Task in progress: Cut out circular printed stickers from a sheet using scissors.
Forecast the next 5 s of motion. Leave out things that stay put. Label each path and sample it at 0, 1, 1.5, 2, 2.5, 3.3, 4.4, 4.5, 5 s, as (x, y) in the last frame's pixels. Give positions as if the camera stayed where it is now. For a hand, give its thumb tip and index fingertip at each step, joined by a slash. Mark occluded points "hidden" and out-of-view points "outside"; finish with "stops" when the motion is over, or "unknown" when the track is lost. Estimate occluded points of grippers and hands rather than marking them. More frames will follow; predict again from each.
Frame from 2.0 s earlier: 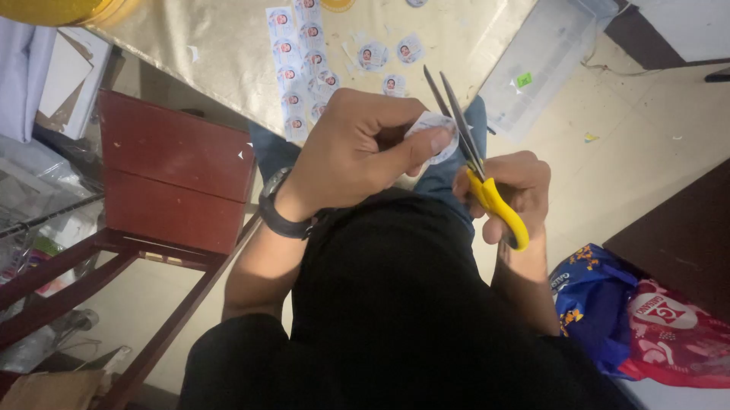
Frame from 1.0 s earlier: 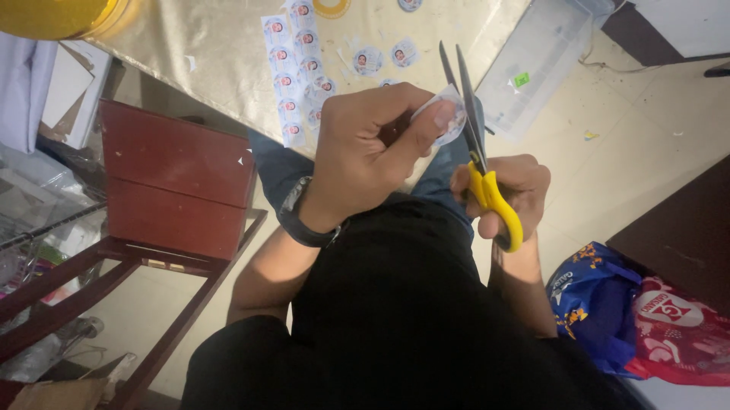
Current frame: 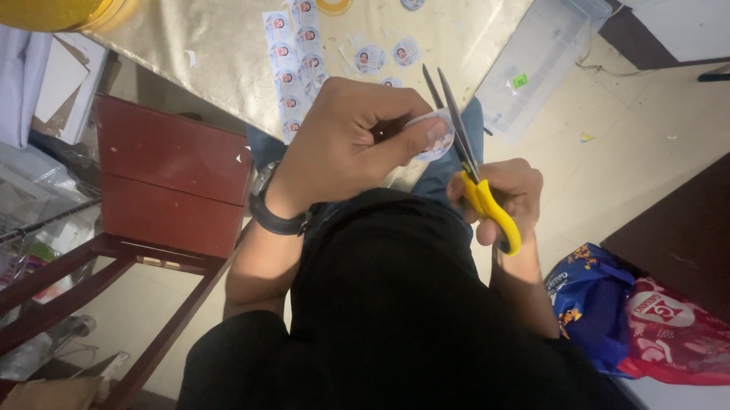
yellow-handled scissors: (473, 177) (497, 168) (499, 175) (490, 185) (478, 178) (548, 148) (531, 140) (523, 139) (487, 113)
baby photo sticker: (432, 133) (472, 117) (473, 133) (453, 141) (441, 145) hidden hidden hidden hidden
baby photo sticker: (368, 58) (368, 58) (368, 58) (368, 58) (368, 58) (368, 58) (387, 52) (390, 46) outside
left hand: (441, 129)/(429, 136) (467, 120)/(472, 121) (471, 131)/(465, 147) (454, 138)/(435, 158) (442, 139)/(426, 161) unknown
right hand: (492, 237)/(459, 186) (509, 238)/(480, 182) (513, 241)/(478, 184) (508, 249)/(478, 191) (495, 238)/(469, 191) (549, 168)/(527, 167) (524, 155)/(510, 160) (515, 157)/(504, 159) (488, 180)/(462, 133)

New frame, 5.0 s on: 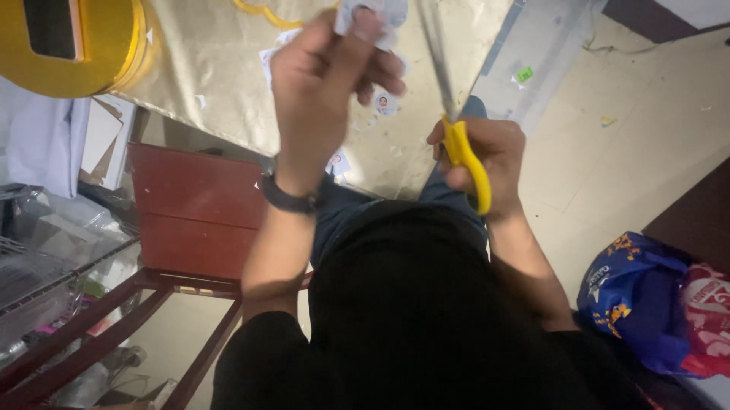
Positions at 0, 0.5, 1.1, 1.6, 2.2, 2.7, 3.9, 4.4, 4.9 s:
yellow-handled scissors: (452, 120) (462, 139) (471, 153) (471, 157) (464, 164) (468, 171) (448, 169) stops
baby photo sticker: (372, 14) (412, 90) (412, 102) (398, 99) (390, 118) (390, 128) (365, 130) (363, 136) (366, 142)
left hand: (368, 27)/(383, 34) (422, 110)/(437, 133) (426, 121)/(438, 149) (423, 117)/(428, 140) (415, 120)/(403, 150) (415, 127)/(400, 156) (398, 138)/(392, 142) (397, 145)/(386, 152) (406, 152)/(401, 159)
right hand: (457, 182)/(436, 141) (471, 219)/(437, 152) (476, 228)/(448, 155) (476, 229)/(450, 169) (475, 235)/(446, 181) (478, 237)/(454, 185) (475, 233)/(444, 168) (474, 234)/(436, 182) (477, 237)/(435, 183)

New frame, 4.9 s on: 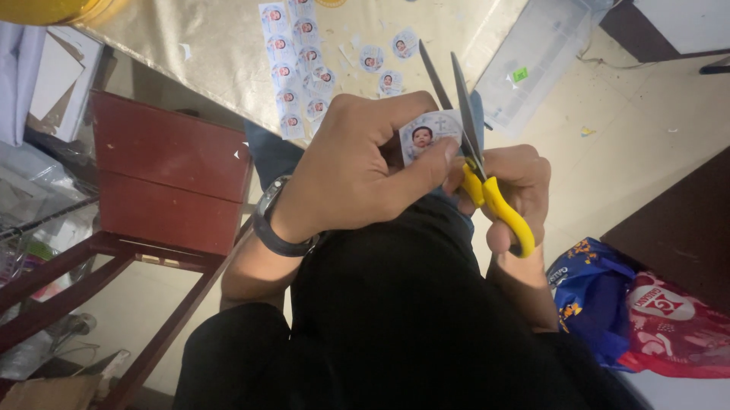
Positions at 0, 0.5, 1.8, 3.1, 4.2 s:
yellow-handled scissors: (478, 171) (481, 172) (503, 182) (490, 189) (492, 168)
baby photo sticker: (431, 137) (434, 138) (466, 133) (443, 153) (418, 109)
left hand: (454, 148)/(443, 155) (456, 150)/(446, 151) (465, 129)/(454, 144) (448, 147)/(436, 150) (427, 122)/(434, 124)
right hand: (509, 247)/(458, 180) (513, 246)/(467, 185) (526, 260)/(472, 192) (513, 266)/(477, 200) (500, 238)/(478, 173)

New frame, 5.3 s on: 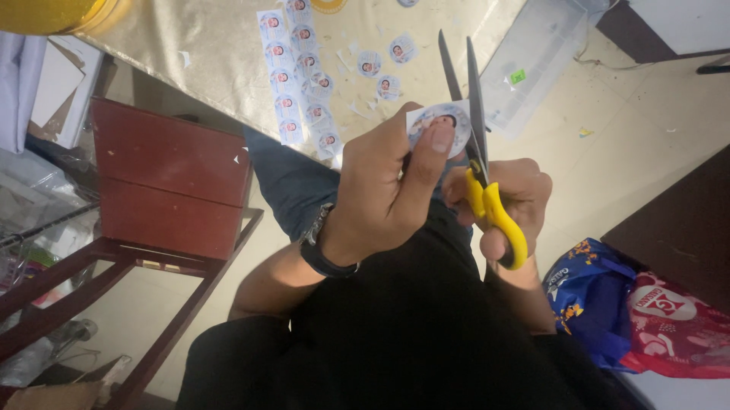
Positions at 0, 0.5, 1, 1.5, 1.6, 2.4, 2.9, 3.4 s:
yellow-handled scissors: (480, 175) (488, 177) (490, 182) (492, 183) (491, 183) (459, 69) outside outside
baby photo sticker: (439, 128) (446, 133) (445, 140) (447, 148) (445, 148) (398, 121) outside hidden
left hand: (442, 131)/(441, 142) (448, 133)/(439, 148) (447, 142)/(433, 151) (448, 149)/(435, 156) (445, 148)/(429, 160) (410, 130)/(393, 125) outside/(377, 12) unknown
right hand: (500, 252)/(456, 190) (514, 255)/(464, 195) (516, 261)/(476, 194) (519, 259)/(482, 185) (521, 260)/(484, 189) (415, 129)/(426, 85) (438, 8)/outside (655, 352)/(489, 16)

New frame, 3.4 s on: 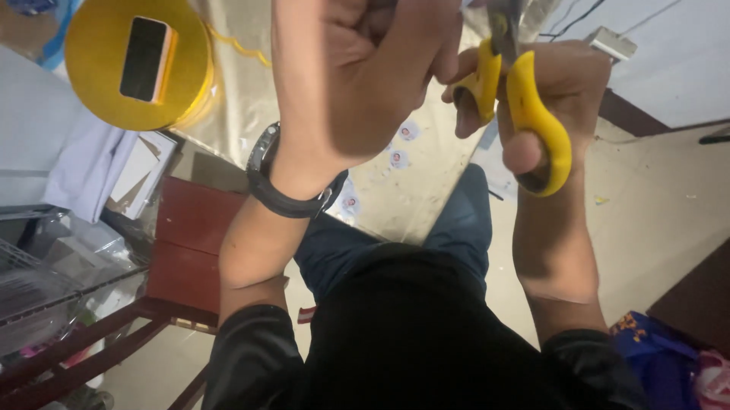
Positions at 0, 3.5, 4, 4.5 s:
yellow-handled scissors: (505, 46) (571, 74) (569, 208) (565, 226)
right hand: (528, 178)/(457, 71) (573, 78)/(554, 85) (560, 205)/(553, 220) (555, 218)/(549, 233)

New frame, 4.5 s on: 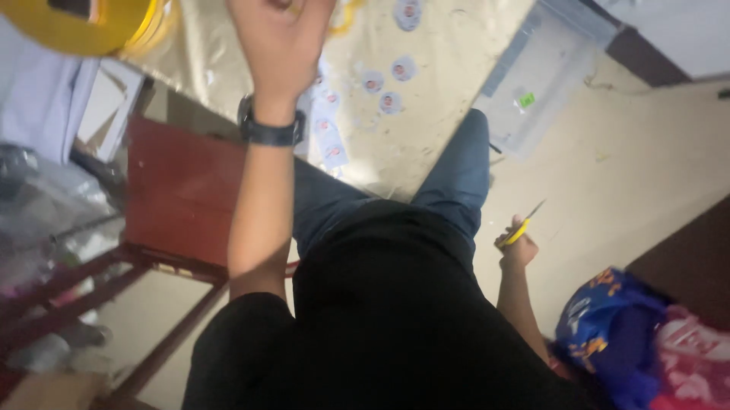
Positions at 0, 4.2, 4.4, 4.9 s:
yellow-handled scissors: (524, 224) hidden (521, 233) (507, 119)
strip of printed photo stickers: (319, 105) (179, 159) (189, 155) (153, 156)

